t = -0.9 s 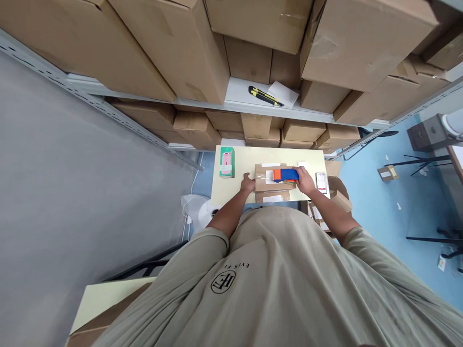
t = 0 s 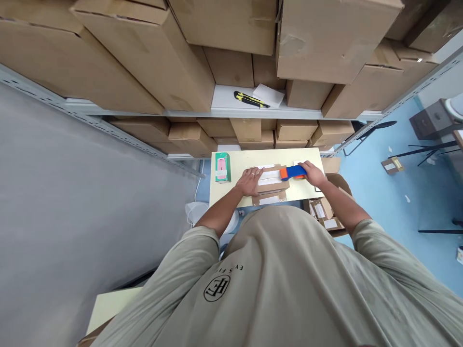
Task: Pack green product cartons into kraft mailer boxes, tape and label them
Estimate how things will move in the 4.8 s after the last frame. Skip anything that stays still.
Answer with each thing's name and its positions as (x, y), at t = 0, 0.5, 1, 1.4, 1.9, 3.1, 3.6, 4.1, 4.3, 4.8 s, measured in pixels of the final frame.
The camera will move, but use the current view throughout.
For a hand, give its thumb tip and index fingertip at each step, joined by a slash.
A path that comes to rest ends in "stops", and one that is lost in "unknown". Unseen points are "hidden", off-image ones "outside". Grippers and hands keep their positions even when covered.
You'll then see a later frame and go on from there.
blue and orange tape dispenser: (293, 173) (306, 171) (295, 176) (288, 176) hidden (304, 187) stops
kraft mailer box with white labels: (269, 183) (265, 183) (265, 184) (265, 184) (265, 184) (265, 183) (265, 184) (266, 185) (267, 178) (270, 171)
left hand: (258, 194)/(263, 168) (254, 195)/(259, 169) (254, 195)/(259, 170) (254, 195)/(260, 170) (254, 196)/(260, 171) (253, 196)/(258, 172) (254, 196)/(258, 172) (257, 196)/(260, 173) (259, 190)/(254, 164) (248, 171)/(257, 178)
right hand: (305, 174)/(298, 164) (316, 172)/(308, 164) (297, 179)/(290, 173) (285, 179)/(283, 176) (284, 182)/(282, 179) (285, 179)/(290, 170) unknown

